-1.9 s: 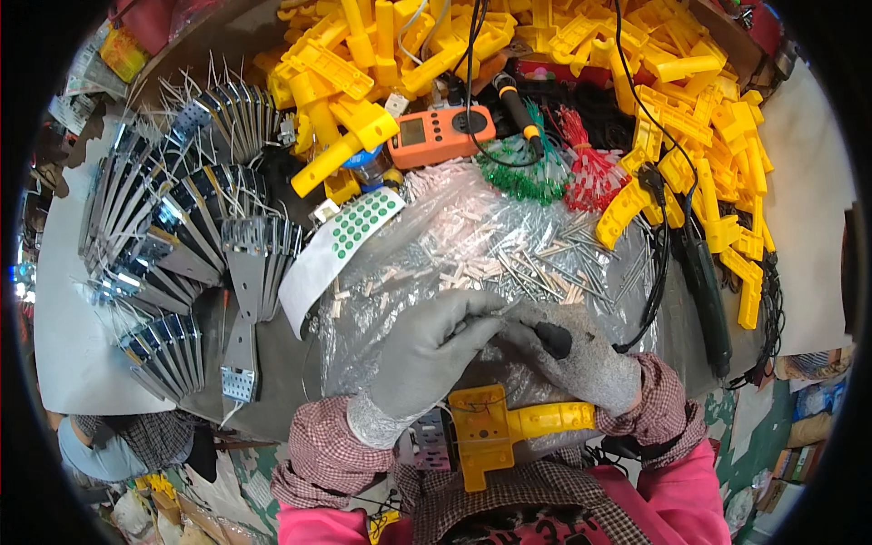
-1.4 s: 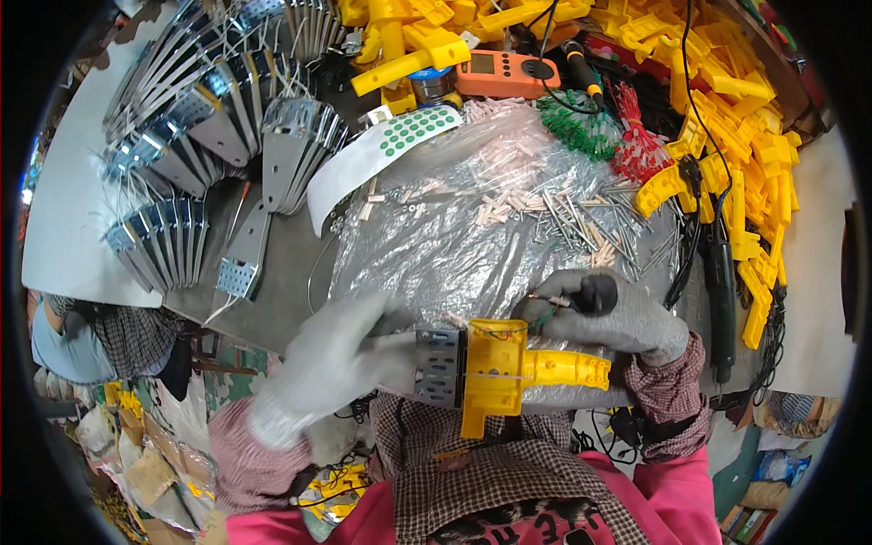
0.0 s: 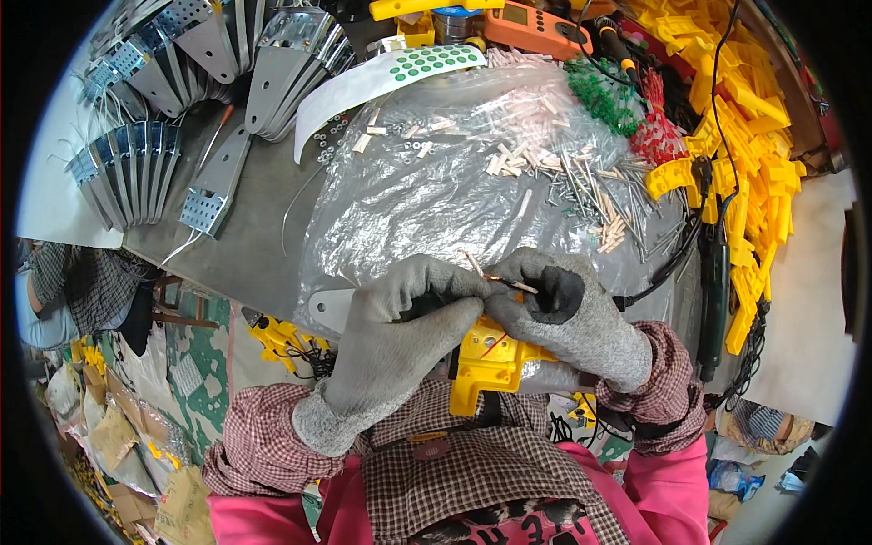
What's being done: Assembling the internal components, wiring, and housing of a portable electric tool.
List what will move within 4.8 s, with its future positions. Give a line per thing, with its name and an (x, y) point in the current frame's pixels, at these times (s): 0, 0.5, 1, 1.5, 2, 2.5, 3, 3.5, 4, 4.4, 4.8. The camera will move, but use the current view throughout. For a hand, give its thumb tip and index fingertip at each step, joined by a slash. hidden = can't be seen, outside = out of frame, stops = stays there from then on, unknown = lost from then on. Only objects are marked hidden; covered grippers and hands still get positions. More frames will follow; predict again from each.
thin red and green wires: (490, 335) (500, 309) (497, 320) (503, 321) (511, 313) (510, 310) (510, 307) (510, 304) (512, 307) (527, 304) (533, 288)
left hand: (471, 305)/(475, 285) (484, 294)/(489, 286) (493, 297)/(488, 269) (494, 312)/(494, 293) (500, 323)/(506, 280) (500, 332)/(506, 232) (515, 317)/(541, 225) (496, 307)/(507, 217) (496, 315)/(519, 213) (501, 308)/(512, 273) (508, 292)/(503, 276)
right hand: (493, 306)/(487, 296) (534, 266)/(524, 267) (516, 291)/(506, 295) (519, 316)/(513, 297) (521, 321)/(517, 303) (525, 334)/(524, 327) (529, 329)/(535, 296) (536, 325)/(529, 296) (537, 338)/(521, 297) (560, 324)/(542, 279) (562, 310)/(559, 274)

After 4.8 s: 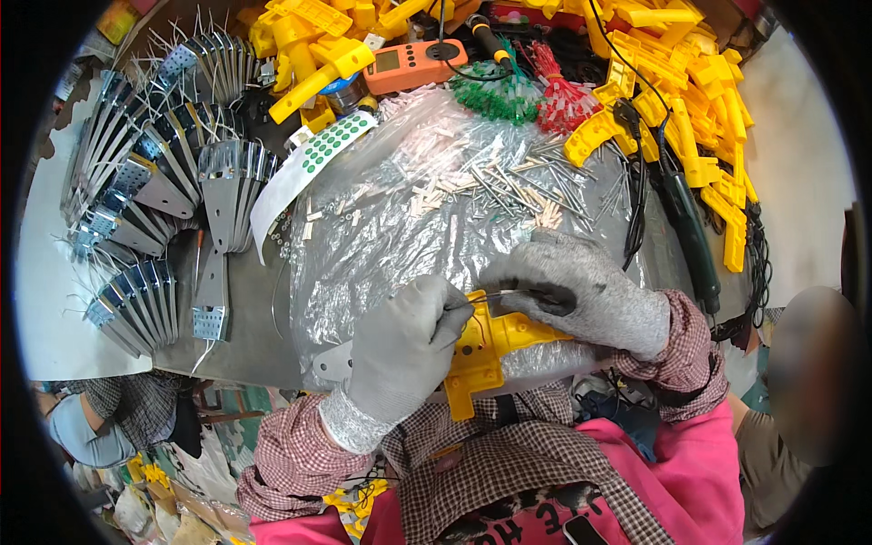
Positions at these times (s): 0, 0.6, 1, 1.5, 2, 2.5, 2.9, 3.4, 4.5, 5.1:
black power cord: (635, 229) (635, 229) (605, 265) (578, 269) (548, 254) (567, 266) (563, 269) (561, 265) (588, 272) (584, 276)
thin red and green wires: (480, 300) (481, 306) (455, 296) (423, 284) (393, 272) (426, 284) (425, 283) (422, 276) (467, 294) (452, 279)
left hand: (460, 311)/(450, 299) (467, 304)/(451, 305) (422, 322)/(432, 305) (395, 284)/(393, 270) (364, 261)/(363, 259) (399, 284)/(396, 279) (401, 280)/(401, 274) (391, 272)/(390, 265) (450, 297)/(447, 285) (443, 287)/(441, 266)
right hand: (511, 309)/(496, 280) (530, 324)/(509, 302) (473, 281)/(460, 254) (436, 297)/(428, 260) (581, 345)/(582, 331) (644, 400)/(639, 393) (639, 317)/(631, 313) (596, 386)/(587, 385) (594, 396)/(583, 384) (469, 291)/(453, 283)

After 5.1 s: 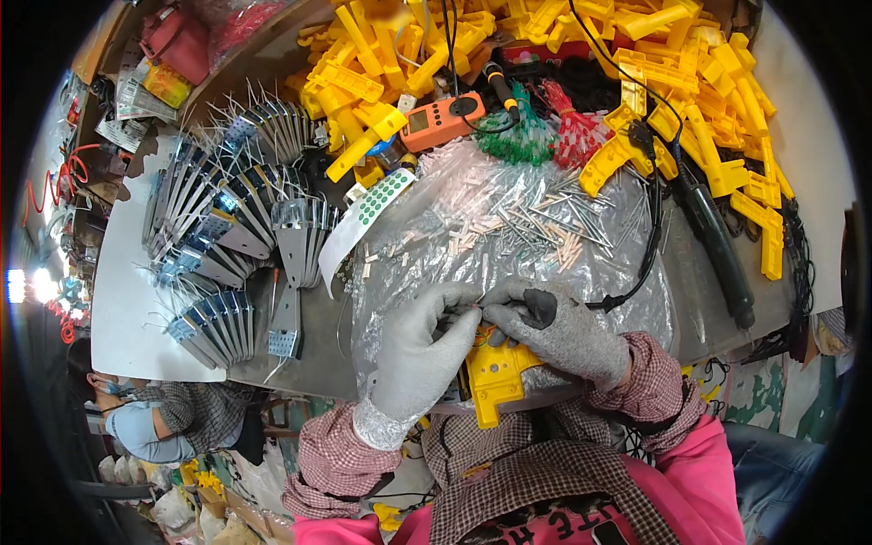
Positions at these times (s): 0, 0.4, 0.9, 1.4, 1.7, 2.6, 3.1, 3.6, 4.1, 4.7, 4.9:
black power cord: (613, 301) (613, 300) (611, 300) (610, 298) (610, 295) (587, 296) (594, 301) (609, 299) (606, 301) (607, 296) (610, 295)
thin red and green wires: (480, 308) hidden hidden hidden hidden hidden hidden (477, 326) (477, 338) (474, 325) (473, 328)
left hand: (471, 314)/(470, 298) (453, 318)/(467, 290) (472, 309)/(449, 312) (483, 325)/(460, 318) (481, 316)/(457, 311) (433, 164)/(437, 156) (441, 303)/(442, 296) (452, 320)/(456, 305) (461, 329)/(468, 316) (455, 295)/(442, 299) (492, 310)/(477, 306)
right hand: (493, 318)/(483, 312) (494, 317)/(487, 312) (494, 321)/(488, 315) (494, 321)/(488, 315) (494, 320)/(488, 314) (463, 310)/(466, 294) (478, 317)/(468, 309) (492, 331)/(487, 314) (490, 336)/(488, 326) (498, 317)/(497, 308) (504, 322)/(510, 309)

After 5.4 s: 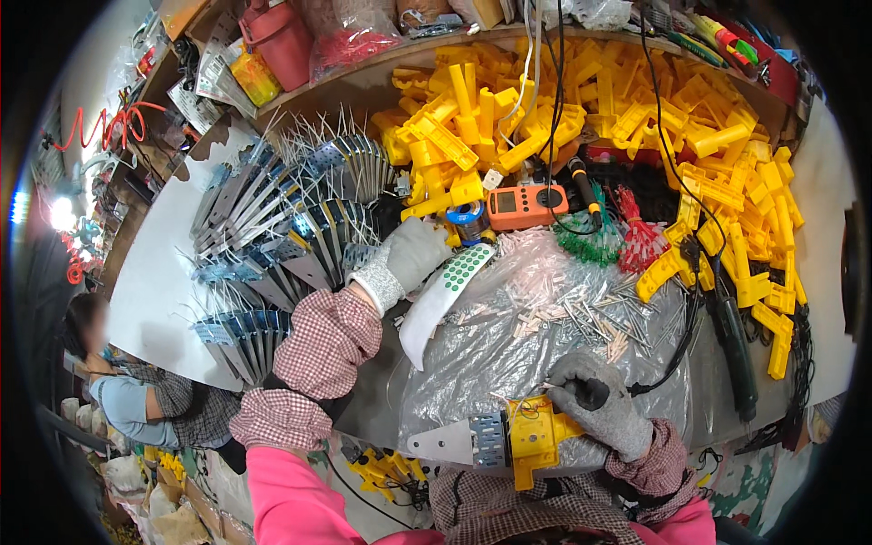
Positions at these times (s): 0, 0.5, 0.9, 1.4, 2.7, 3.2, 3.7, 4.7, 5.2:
small metal and ceramic thermostat switch: hidden (605, 363) (597, 413) (629, 469) (582, 506) hidden hidden hidden hidden
left hand: (426, 257)/(430, 255) (541, 391)/(551, 374) (575, 412)/(570, 385) (472, 501)/(485, 501) (495, 488)/(500, 405) (494, 489)/(504, 409) (497, 484)/(530, 420) (488, 468)/(512, 417) (512, 486)/(535, 425)
right hand: (552, 395)/(559, 385) (639, 365)/(588, 342) (562, 444)/(587, 371) (596, 467)/(599, 452) (591, 459)/(571, 447) (566, 452)/(548, 444) (519, 481)/(530, 462) (649, 447)/(648, 446) (599, 407)/(596, 405)

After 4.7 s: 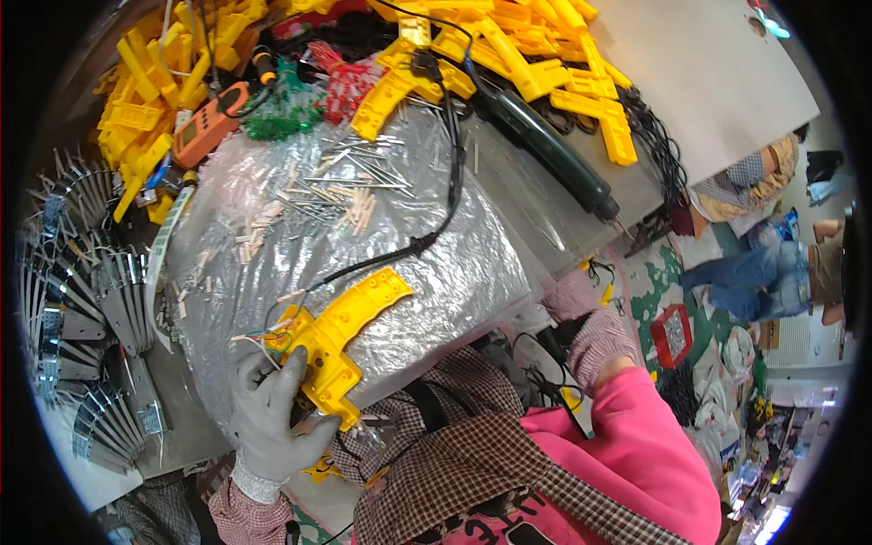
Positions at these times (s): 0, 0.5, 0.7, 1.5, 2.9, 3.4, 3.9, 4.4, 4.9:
yellow tool housing with metal heating plate: (322, 361) (330, 357) (333, 352) (316, 345) (334, 348) (319, 357) stops
black and orange soldering iron: (264, 65) (264, 65) (264, 65) (264, 65) (264, 65) (273, 58) outside (435, 253) (469, 247)
small metal and ceramic thermostat switch: hidden hidden hidden (336, 395) (348, 357) (324, 380) stops
thin solder wire: (185, 379) (185, 379) (185, 379) (185, 379) hidden (185, 368) (174, 359) (249, 345) (271, 326)
left hand: (325, 418)/(295, 353) (359, 427)/(319, 350) (361, 425)/(327, 352) (353, 407)/(304, 332) (285, 411)/(252, 371) (218, 418)/(215, 410) (211, 407)/(206, 400) (287, 377)/(269, 339) (293, 358)/(267, 323)
right hand: (519, 294)/(519, 292) (416, 284)/(416, 283) (503, 420)/(483, 414) (359, 410)/(321, 361) (392, 386)/(337, 378) (319, 64)/(280, 74) (515, 0)/outside (537, 234)/(521, 181) (550, 248)/(548, 208)

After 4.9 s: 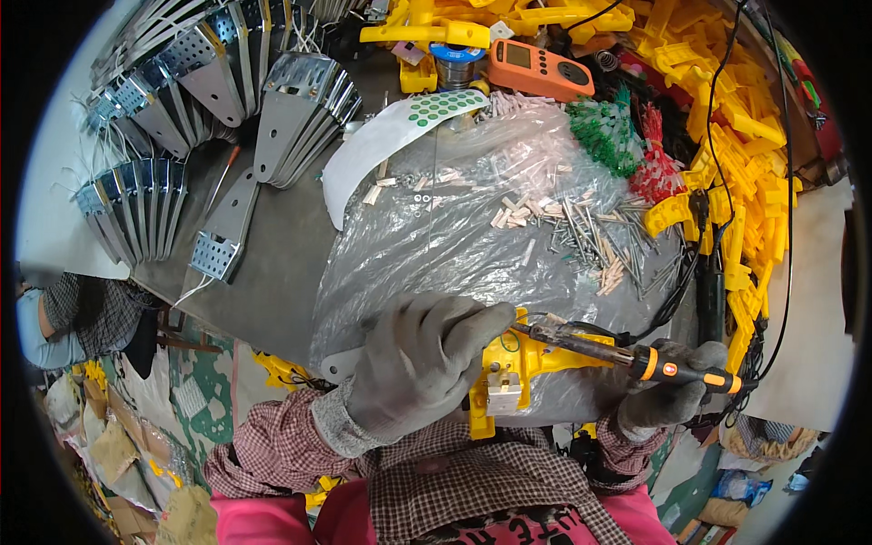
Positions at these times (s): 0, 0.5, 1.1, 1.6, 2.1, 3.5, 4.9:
black and orange soldering iron: (644, 362) (647, 363) (646, 352) (618, 337) (672, 322) (671, 292) (629, 357)
thin solder wire: (515, 322) (518, 315) (465, 305) (421, 295) hidden (494, 265) (504, 365)
left hand: (469, 344)/(505, 312) (469, 344)/(509, 304) (410, 325)/(424, 277) (415, 324)/(431, 271) (423, 332)/(448, 292) (489, 345)/(556, 309) (450, 374)/(492, 339)
right hand: (669, 395)/(694, 374) (676, 400)/(702, 358) (697, 371)/(699, 360) (677, 372)/(695, 326) (704, 320)/(721, 298) (716, 261)/(691, 253) (680, 348)/(652, 335)

